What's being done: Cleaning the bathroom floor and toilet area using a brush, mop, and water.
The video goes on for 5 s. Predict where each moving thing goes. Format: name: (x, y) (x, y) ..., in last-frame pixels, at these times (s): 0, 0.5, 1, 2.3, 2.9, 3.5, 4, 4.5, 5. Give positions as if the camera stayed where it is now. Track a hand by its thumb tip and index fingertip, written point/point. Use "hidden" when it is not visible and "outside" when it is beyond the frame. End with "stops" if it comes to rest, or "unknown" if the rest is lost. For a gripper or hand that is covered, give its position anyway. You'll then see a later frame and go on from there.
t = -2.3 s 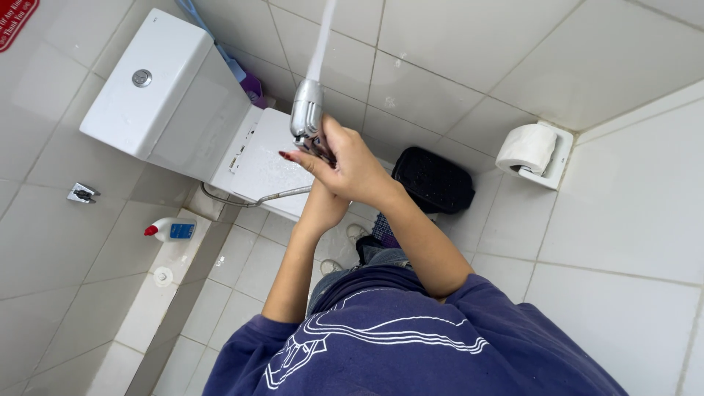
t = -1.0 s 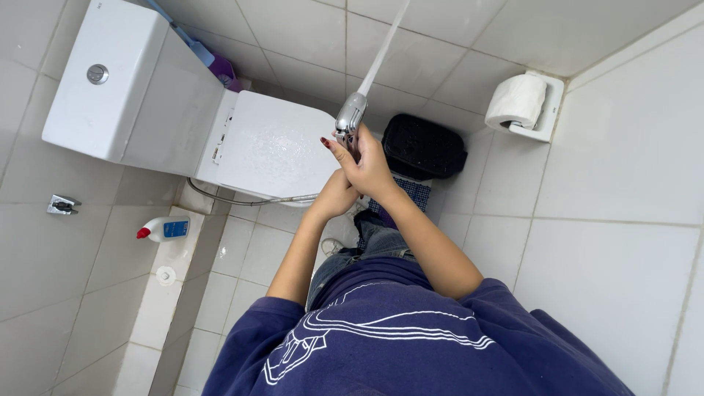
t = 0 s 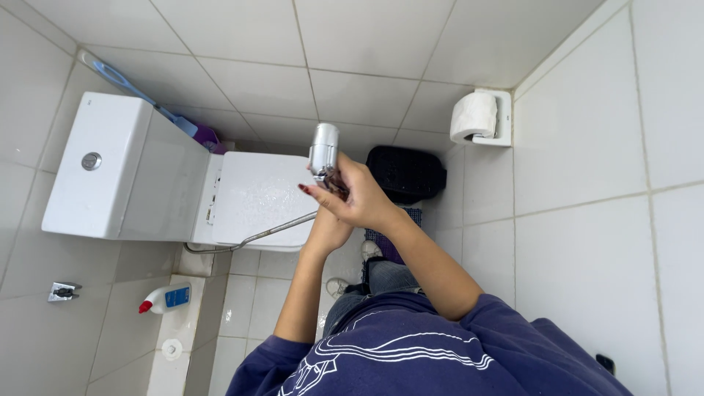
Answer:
chrome handheld bidet sprayer: (324, 156) (313, 152) (412, 145) (461, 131) (459, 144) (448, 168) (467, 175) (456, 174) (461, 195)
left hand: (359, 203)/(360, 188) (360, 190)/(360, 178) (412, 183)/(411, 171) (470, 175)/(471, 169) (466, 191)/(468, 193) (459, 215)/(460, 219) (466, 225)/(463, 231) (487, 213)/(490, 213) (503, 215)/(508, 214)
right hand: (312, 192)/(314, 166) (312, 196)/(315, 160) (402, 191)/(406, 154) (462, 140)/(459, 137) (454, 157)/(454, 155) (440, 182)/(442, 179) (457, 178)/(460, 185) (459, 188)/(459, 185) (479, 211)/(481, 204)

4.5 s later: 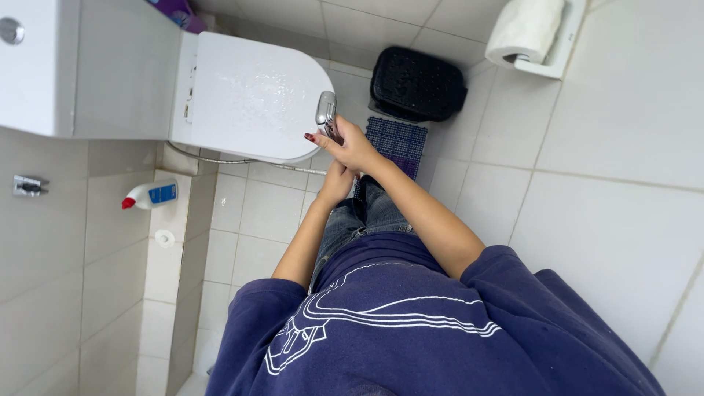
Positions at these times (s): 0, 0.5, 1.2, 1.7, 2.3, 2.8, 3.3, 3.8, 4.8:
chrome handheld bidet sprayer: (327, 114) (327, 140) (308, 137) (228, 111) (200, 99) (215, 152) (255, 198) (289, 208) (275, 232)
left hand: (357, 162)/(362, 161) (373, 166)/(380, 166) (362, 158)/(368, 154) (311, 128)/(318, 124) (302, 101)/(293, 84) (304, 124)/(290, 111) (317, 151)/(311, 137) (332, 164)/(324, 157) (324, 183)/(317, 169)
right hand: (313, 137)/(321, 130) (327, 168)/(337, 158) (309, 170)/(313, 158) (244, 158)/(247, 137) (234, 152)/(229, 118) (256, 191)/(233, 162) (288, 220)/(274, 193) (313, 228)/(303, 207) (296, 258)/(290, 234)

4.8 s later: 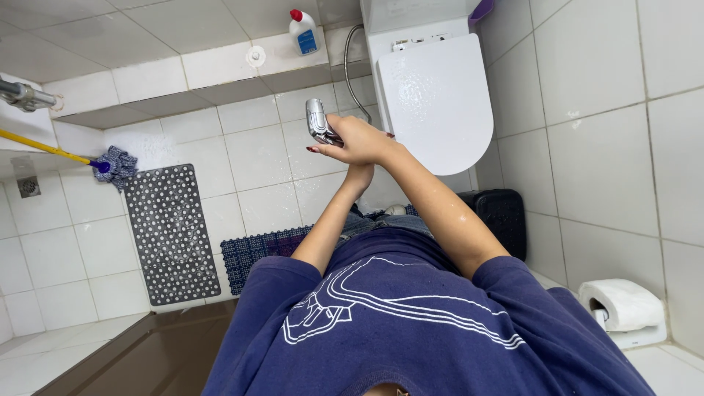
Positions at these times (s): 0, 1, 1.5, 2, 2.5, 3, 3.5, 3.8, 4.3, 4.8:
chrome handheld bidet sprayer: (319, 123) (249, 123) (229, 158) (240, 174) (191, 189) (137, 194) (130, 198) (146, 193) (141, 176) (144, 184)
left hand: (377, 145)/(384, 134) (323, 134)/(330, 118) (302, 156)/(304, 143) (307, 165)/(308, 151) (271, 159)/(268, 142) (238, 155)/(233, 134) (231, 155)/(224, 133) (239, 155)/(233, 135) (246, 148)/(236, 125) (251, 156)/(238, 132)
right hand: (314, 152)/(329, 137) (251, 159)/(268, 134) (232, 192)/(243, 165) (244, 204)/(254, 180) (206, 221)/(205, 193) (161, 234)/(153, 195) (157, 238)/(144, 199) (161, 234)/(153, 202) (158, 227)/(146, 189) (166, 234)/(149, 199)

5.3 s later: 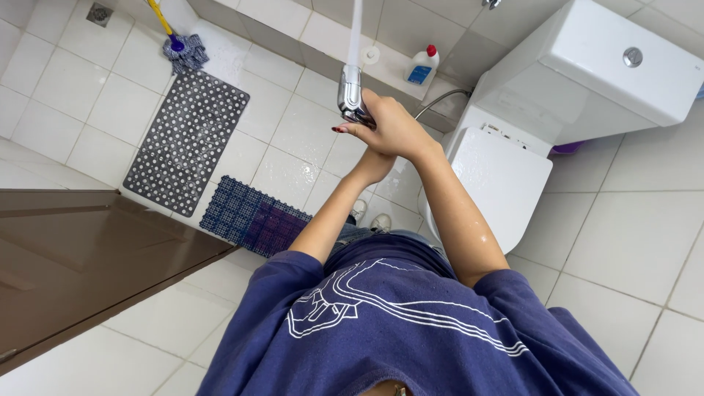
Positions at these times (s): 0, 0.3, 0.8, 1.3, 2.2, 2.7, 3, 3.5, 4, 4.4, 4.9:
chrome handheld bidet sprayer: (351, 97) (384, 121) (365, 150) (280, 155) (247, 169) (312, 156) (366, 175) (401, 190) (399, 194) (420, 198) (428, 183)
left hand: (400, 142)/(404, 125) (419, 166)/(424, 158) (409, 180)/(412, 173) (344, 167)/(351, 155) (313, 175)/(318, 164) (358, 189)/(360, 180) (359, 186)/(366, 181) (397, 155)/(424, 187) (424, 157)/(429, 163) (427, 153)/(435, 163) (433, 166)/(442, 180)
right hand: (340, 132)/(357, 111) (370, 151)/(386, 138) (359, 173)/(372, 164) (281, 187)/(295, 167) (249, 194)/(260, 173) (299, 173)/(315, 167) (352, 190)/(360, 188) (382, 203)/(387, 197) (383, 210)/(385, 205) (404, 205)/(407, 200) (411, 194)/(412, 191)

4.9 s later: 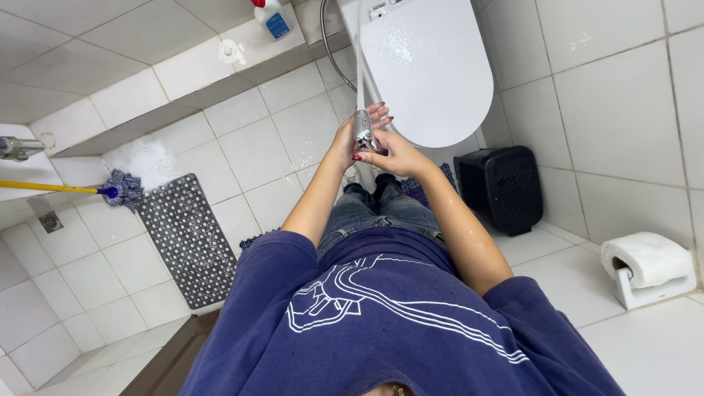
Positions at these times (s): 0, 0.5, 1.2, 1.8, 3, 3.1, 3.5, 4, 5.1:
chrome handheld bidet sprayer: (363, 131) (347, 99) (390, 56) (403, 61) (361, 117) (375, 121) (367, 140) (345, 141) (400, 138)
left hand: (358, 105)/(380, 103) (359, 90)/(391, 96) (380, 83)/(399, 90) (392, 88)/(413, 96) (366, 134)/(384, 134) (378, 137)/(395, 139) (376, 156)/(393, 156) (360, 155)/(378, 151) (400, 158)/(418, 165)
right hand: (359, 157)/(360, 150) (342, 138)/(346, 120) (376, 95)/(376, 78) (389, 94)/(388, 78) (352, 147)/(357, 137) (365, 149)/(368, 140) (362, 167)/(365, 159) (341, 170)/(350, 162) (387, 162)/(393, 156)

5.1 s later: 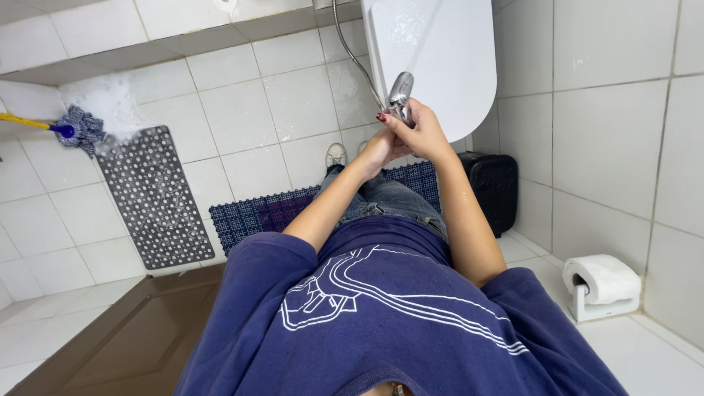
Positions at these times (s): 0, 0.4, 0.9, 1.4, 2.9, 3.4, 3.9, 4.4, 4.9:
chrome handheld bidet sprayer: (399, 98) (374, 85) (401, 69) (359, 63) (427, 98) (400, 109) (373, 100) (391, 114) (435, 132)
left hand: (397, 121)/(414, 132) (372, 112)/(385, 111) (389, 97)/(402, 104) (360, 94)/(374, 92) (399, 123)/(410, 134) (382, 134)/(394, 142) (364, 127)/(378, 133) (377, 139)/(388, 149) (413, 152)/(421, 162)
right hand: (383, 119)/(389, 115) (362, 117)/(376, 111) (381, 104)/(386, 85) (349, 106)/(364, 93) (414, 108)/(411, 109) (393, 117)/(393, 124) (364, 116)/(361, 111) (384, 124)/(382, 127) (430, 132)/(428, 141)

